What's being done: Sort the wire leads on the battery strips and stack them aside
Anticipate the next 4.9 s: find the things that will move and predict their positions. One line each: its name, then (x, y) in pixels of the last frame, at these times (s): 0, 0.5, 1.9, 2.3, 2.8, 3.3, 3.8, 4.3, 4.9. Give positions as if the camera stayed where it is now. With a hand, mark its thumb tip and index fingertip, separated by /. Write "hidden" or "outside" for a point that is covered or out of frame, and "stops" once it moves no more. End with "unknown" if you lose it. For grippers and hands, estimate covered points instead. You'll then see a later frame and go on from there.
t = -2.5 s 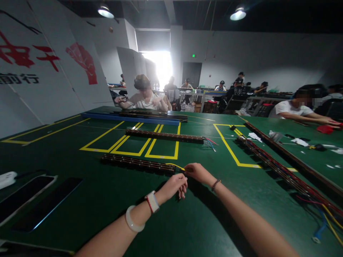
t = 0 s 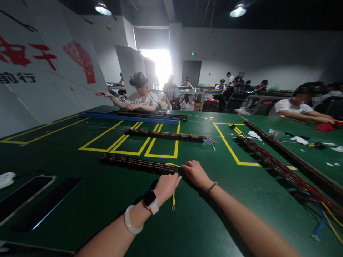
yellow wire lead with ring terminal: (174, 191) (180, 183) (172, 169) (172, 169) (176, 167) (184, 177) (176, 178) (180, 188) (180, 183)
left hand: (184, 178)/(177, 183) (188, 183)/(186, 190) (181, 169)/(184, 176) (180, 172)/(182, 177) (180, 170)/(186, 177) (184, 174)/(187, 179) (181, 173)/(182, 183) (183, 179)/(180, 184) (181, 172)/(178, 179)
right hand: (185, 170)/(181, 168) (182, 179)/(177, 166) (183, 179)/(181, 176) (183, 181)/(181, 176) (186, 173)/(183, 170) (185, 174)/(180, 170) (186, 171)/(181, 168) (183, 174)/(179, 167) (179, 183)/(177, 167)

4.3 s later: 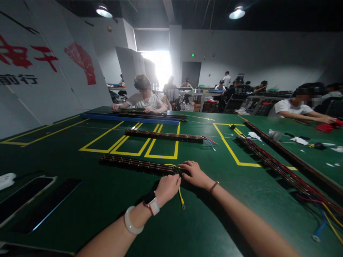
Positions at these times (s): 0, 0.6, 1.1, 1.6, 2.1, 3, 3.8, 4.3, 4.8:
yellow wire lead with ring terminal: (180, 188) (180, 184) (181, 171) (182, 173) (172, 168) (183, 178) (176, 166) (179, 187) (179, 189)
left hand: (182, 179)/(180, 185) (181, 173)/(178, 180) (185, 176)/(182, 184) (186, 176)/(185, 186) (180, 170)/(184, 177) (183, 172)/(185, 178) (180, 175)/(179, 182) (184, 176)/(181, 185) (186, 176)/(182, 186)
right hand: (183, 175)/(178, 167) (179, 184)/(177, 168) (183, 174)/(182, 171) (183, 174)/(180, 173) (181, 178)/(181, 175) (189, 169)/(182, 166) (187, 169)/(182, 163) (185, 172)/(180, 166) (181, 179)/(179, 165)

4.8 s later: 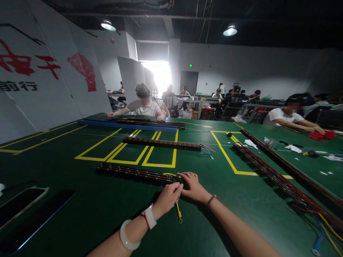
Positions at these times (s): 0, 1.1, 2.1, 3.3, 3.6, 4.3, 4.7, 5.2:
yellow wire lead with ring terminal: (177, 200) (176, 177) (182, 189) (177, 196) (180, 197) (181, 181) (177, 178) (172, 178)
left hand: (184, 186)/(180, 197) (183, 184)/(186, 190) (180, 182)/(183, 187) (186, 192)/(178, 199) (186, 188)/(181, 201) (184, 185)/(185, 198) (182, 185)/(187, 194) (179, 181)/(182, 185)
right hand: (179, 189)/(177, 174) (183, 183)/(180, 181) (187, 180)/(181, 177) (183, 181)/(180, 178) (180, 188)/(177, 176) (182, 184)/(180, 182) (182, 182)/(179, 181) (181, 189)/(178, 184)

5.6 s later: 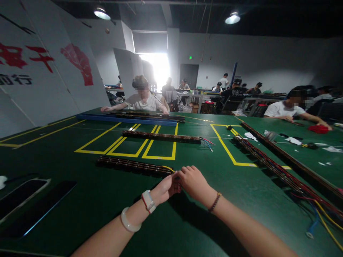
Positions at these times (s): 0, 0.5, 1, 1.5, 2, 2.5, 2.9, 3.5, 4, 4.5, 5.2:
yellow wire lead with ring terminal: (171, 169) (175, 168) (181, 179) (176, 182) (179, 184) (180, 173) (180, 171) (174, 168) (170, 169) (170, 170) (181, 178)
left hand: (179, 173)/(181, 178) (179, 172)/(183, 175) (180, 174)/(183, 179) (180, 177)/(178, 185) (181, 176)/(178, 184) (182, 174)/(178, 184) (182, 174)/(179, 184) (179, 173)/(183, 176) (176, 171)/(178, 177) (176, 172)/(177, 179) (180, 174)/(182, 179)
right hand: (181, 181)/(179, 177) (184, 174)/(180, 171) (184, 174)/(178, 169) (185, 171)/(178, 169) (178, 181)/(175, 168) (180, 175)/(179, 170) (180, 174)/(181, 172) (181, 173)/(179, 173) (178, 180)/(176, 175) (180, 181)/(177, 178) (185, 172)/(179, 169)

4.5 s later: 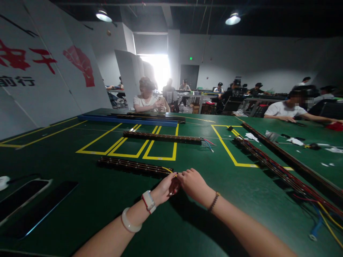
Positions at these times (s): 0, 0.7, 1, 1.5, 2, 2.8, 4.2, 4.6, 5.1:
yellow wire lead with ring terminal: (170, 171) (181, 178) (178, 179) (175, 189) (182, 191) (179, 171) (171, 171) (171, 171) (182, 180)
left hand: (177, 173)/(178, 180) (180, 175)/(183, 180) (180, 172)/(181, 179) (180, 180)/(177, 185) (186, 183)/(183, 192) (185, 178)/(181, 191) (180, 173)/(180, 178) (180, 173)/(181, 179) (181, 175)/(183, 179)
right hand: (181, 182)/(178, 179) (185, 173)/(180, 170) (185, 173)/(179, 170) (185, 172)/(179, 170) (180, 176)/(174, 169) (182, 174)/(181, 172) (181, 181)/(179, 179) (184, 181)/(180, 179) (186, 173)/(180, 170)

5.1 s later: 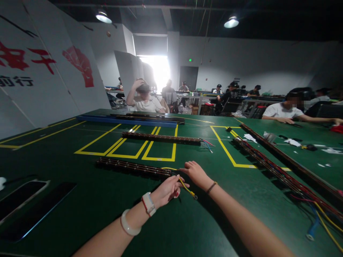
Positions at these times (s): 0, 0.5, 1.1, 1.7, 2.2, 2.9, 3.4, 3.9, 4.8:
yellow wire lead with ring terminal: (181, 181) (178, 182) (176, 190) (181, 192) (182, 177) (171, 171) (171, 174) (176, 175) (177, 179)
left hand: (180, 175)/(183, 180) (181, 174)/(181, 183) (181, 181)/(177, 188) (186, 184)/(180, 192) (189, 185)/(186, 193) (179, 173)/(185, 177) (177, 175)/(181, 178) (177, 172)/(184, 179) (178, 174)/(180, 181)
right hand: (185, 173)/(179, 171) (184, 173)/(179, 171) (184, 172)/(180, 172) (179, 182)/(175, 171) (182, 178)/(181, 177) (180, 179)/(179, 178) (180, 181)/(181, 179) (184, 178)/(179, 174) (183, 173)/(178, 171)

